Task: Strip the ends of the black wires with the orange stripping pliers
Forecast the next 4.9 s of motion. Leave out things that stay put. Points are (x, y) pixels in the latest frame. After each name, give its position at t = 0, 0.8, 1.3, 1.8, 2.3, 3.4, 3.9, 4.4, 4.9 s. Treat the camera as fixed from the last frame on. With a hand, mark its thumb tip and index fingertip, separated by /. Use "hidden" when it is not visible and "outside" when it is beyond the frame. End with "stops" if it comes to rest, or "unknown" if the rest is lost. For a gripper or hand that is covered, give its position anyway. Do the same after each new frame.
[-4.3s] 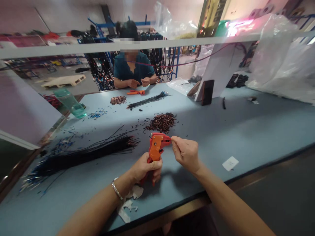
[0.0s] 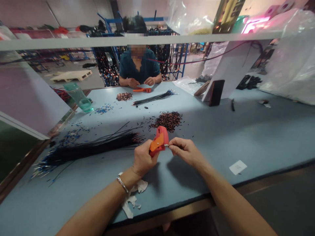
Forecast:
orange stripping pliers: (158, 142) (158, 144) (154, 139) (152, 140) (155, 140) (154, 139) (155, 143) (151, 138) (155, 139)
short black wire: (167, 146) (175, 137) (167, 149) (166, 151) (164, 154) (173, 142) (176, 136) (176, 137) (175, 139)
left hand: (158, 148)/(154, 151) (161, 164)/(163, 163) (158, 151)/(164, 148) (161, 151)/(162, 149) (163, 151)/(163, 151) (162, 154)/(162, 149) (159, 157)/(164, 153) (147, 135)/(161, 144) (151, 142)/(160, 143)
right hand: (170, 147)/(171, 151) (179, 137)/(175, 140) (169, 146)/(167, 149) (166, 151)/(166, 153) (164, 153)/(166, 156) (175, 142)/(174, 145) (178, 138)/(178, 137) (178, 138)/(177, 139) (177, 141)/(176, 142)

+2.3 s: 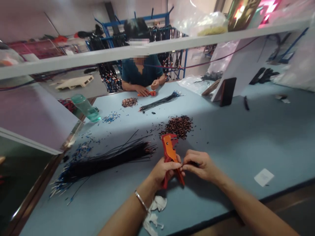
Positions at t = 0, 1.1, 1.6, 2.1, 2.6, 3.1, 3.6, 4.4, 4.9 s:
orange stripping pliers: (170, 151) (169, 151) (171, 156) (166, 150) (171, 152) (174, 152) (174, 152) (163, 146) (167, 151)
short black wire: (182, 167) (189, 151) (190, 144) (191, 145) (189, 148) (192, 145) (192, 144) (192, 143) (191, 136)
left hand: (181, 165)/(180, 163) (180, 168)/(179, 161) (179, 173)/(182, 167) (163, 147)/(178, 156) (169, 156)/(176, 156) (181, 171)/(183, 155) (174, 168)/(183, 152) (157, 144)/(172, 146) (179, 168)/(177, 150)
right hand: (182, 166)/(184, 169) (191, 152)/(190, 154) (193, 145)/(191, 144) (193, 147)/(191, 146) (192, 149)/(190, 150) (194, 146)/(192, 147) (194, 146)/(192, 147) (195, 144)/(193, 145) (193, 139)/(191, 141)

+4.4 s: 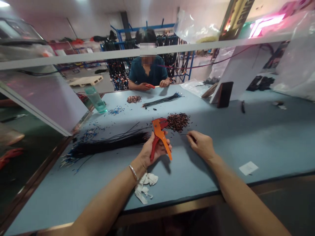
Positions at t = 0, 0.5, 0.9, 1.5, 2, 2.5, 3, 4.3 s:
orange stripping pliers: (159, 133) (162, 135) (163, 137) (164, 138) stops
short black wire: (187, 134) (184, 124) (177, 126) stops
left hand: (155, 131)/(168, 134) (170, 148)/(171, 136) (171, 149)/(172, 138) (173, 152)/(174, 140) (173, 153)/(175, 142) (173, 153)/(176, 144) (173, 153)/(173, 150) (175, 151)/(171, 152)
right hand: (189, 136)/(187, 137) (185, 126)/(184, 129) (181, 128)/(178, 128) stops

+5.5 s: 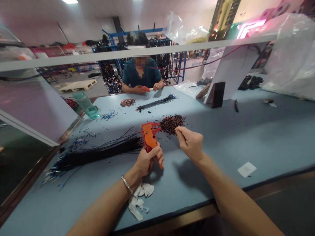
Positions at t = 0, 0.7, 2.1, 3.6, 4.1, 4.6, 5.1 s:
orange stripping pliers: (150, 139) (167, 149) (168, 147) (159, 145) stops
left hand: (162, 148)/(159, 148) (166, 154)/(164, 146) (161, 154)/(163, 151) (166, 161)/(168, 155) (167, 161)/(168, 156) (168, 161)/(168, 156) (170, 160)/(166, 159)
right hand: (177, 131)/(174, 131) (169, 139)/(169, 141) (166, 149)/(169, 149) (175, 133)/(172, 135) stops

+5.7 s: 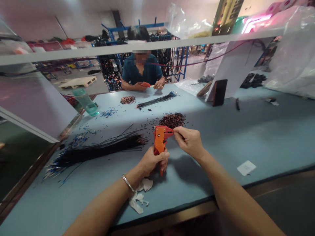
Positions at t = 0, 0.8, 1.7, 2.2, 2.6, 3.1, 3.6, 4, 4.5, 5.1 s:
orange stripping pliers: (159, 142) (148, 137) (153, 138) (170, 147) (169, 146) (169, 146) (168, 146) (168, 146) (167, 145) (151, 138)
short black wire: (173, 131) (182, 122) (170, 134) hidden hidden hidden hidden hidden hidden (167, 138)
left hand: (171, 153)/(165, 154) (159, 145)/(159, 146) (164, 149)/(162, 145) (164, 151)/(163, 143) (163, 150)/(163, 143) (162, 151)/(163, 145) (161, 152)/(163, 147) (162, 151)/(162, 151) (164, 150)/(160, 152) (163, 147)/(160, 148)
right hand: (176, 132)/(173, 135) (184, 126)/(180, 126) (172, 133)/(172, 137) (169, 144)/(170, 144) (167, 147)/(168, 147) (168, 148)/(170, 149) (168, 147)/(171, 149) (166, 148)/(170, 149) (167, 148)/(167, 149) (168, 139)/(168, 142)

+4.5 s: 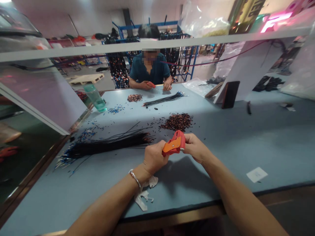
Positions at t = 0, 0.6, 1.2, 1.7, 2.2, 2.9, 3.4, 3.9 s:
orange stripping pliers: (173, 144) (159, 136) (153, 134) (152, 133) (153, 133) (152, 133) (153, 133) (155, 132)
short black wire: hidden (174, 137) (179, 144) (179, 139) (172, 138) hidden hidden hidden
left hand: (170, 149)/(166, 151) (170, 146)/(166, 146) (161, 140)/(163, 138) (160, 138)/(162, 137) (161, 140)/(164, 138) stops
right hand: (174, 147)/(174, 148) (175, 138)/(175, 141) (180, 145)/(180, 148) (182, 140)/(179, 144) (174, 140)/(173, 143) (177, 135)/(176, 138) (182, 130)/(179, 131) unknown

